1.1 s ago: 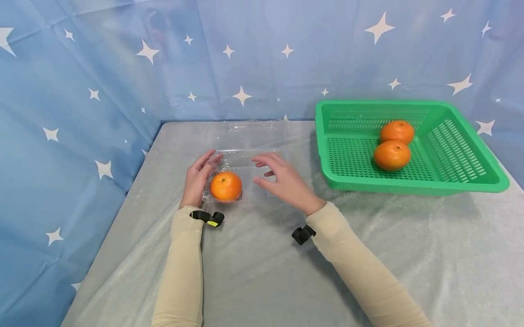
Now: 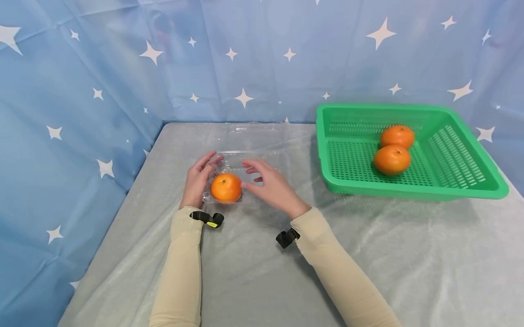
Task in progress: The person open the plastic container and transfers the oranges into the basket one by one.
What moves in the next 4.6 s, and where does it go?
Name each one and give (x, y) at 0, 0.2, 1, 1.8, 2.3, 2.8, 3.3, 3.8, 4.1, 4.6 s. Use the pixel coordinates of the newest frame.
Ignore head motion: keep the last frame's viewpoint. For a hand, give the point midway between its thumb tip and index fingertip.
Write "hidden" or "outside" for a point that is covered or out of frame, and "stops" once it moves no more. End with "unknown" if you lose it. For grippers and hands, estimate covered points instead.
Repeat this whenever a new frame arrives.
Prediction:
right hand: (247, 173) (246, 177) (240, 184) stops

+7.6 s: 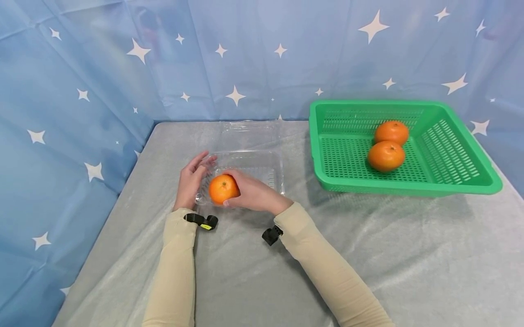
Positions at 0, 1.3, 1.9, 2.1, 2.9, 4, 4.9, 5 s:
orange: (224, 189) (228, 184) (229, 180) (229, 179) (229, 178) (243, 167) (251, 157) (252, 156)
right hand: (229, 188) (230, 184) (229, 181) (230, 180) (231, 177) (246, 162) (253, 153) (254, 152)

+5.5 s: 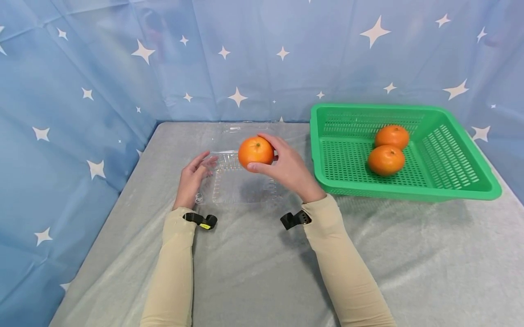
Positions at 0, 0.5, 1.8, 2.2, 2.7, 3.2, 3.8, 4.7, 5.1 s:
orange: (256, 153) (258, 152) (273, 145) (278, 143) (278, 141) (279, 143) (283, 147) (295, 145) (302, 139)
right hand: (259, 149) (260, 148) (276, 140) (282, 138) (282, 137) (283, 140) (287, 142) (302, 139) (309, 134)

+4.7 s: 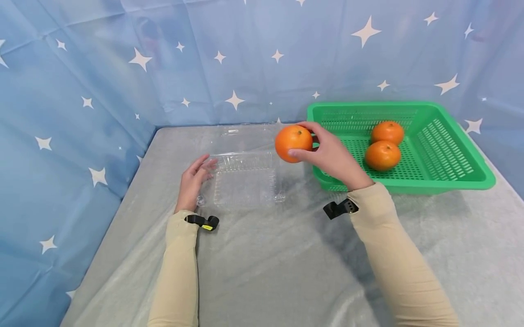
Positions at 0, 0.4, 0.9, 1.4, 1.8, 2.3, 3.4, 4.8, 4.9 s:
orange: (293, 144) (300, 138) (307, 133) (315, 127) (321, 122) (323, 118) (326, 118) (332, 129) (331, 130)
right hand: (300, 138) (306, 133) (313, 127) (322, 121) (326, 116) (329, 114) (329, 116) (338, 126) (338, 126)

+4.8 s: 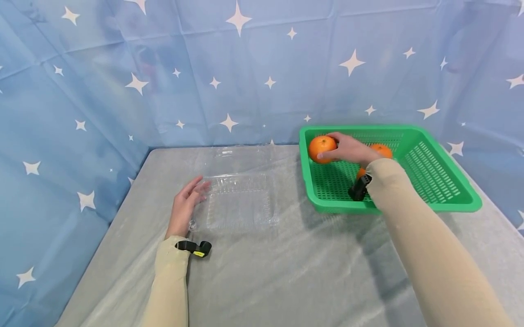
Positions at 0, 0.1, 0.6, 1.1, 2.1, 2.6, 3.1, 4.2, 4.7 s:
orange: (323, 149) (322, 150) (322, 154) (322, 159) stops
right hand: (329, 146) (329, 147) (328, 151) (329, 156) (330, 157) (331, 158) (330, 158) (332, 156) (335, 154)

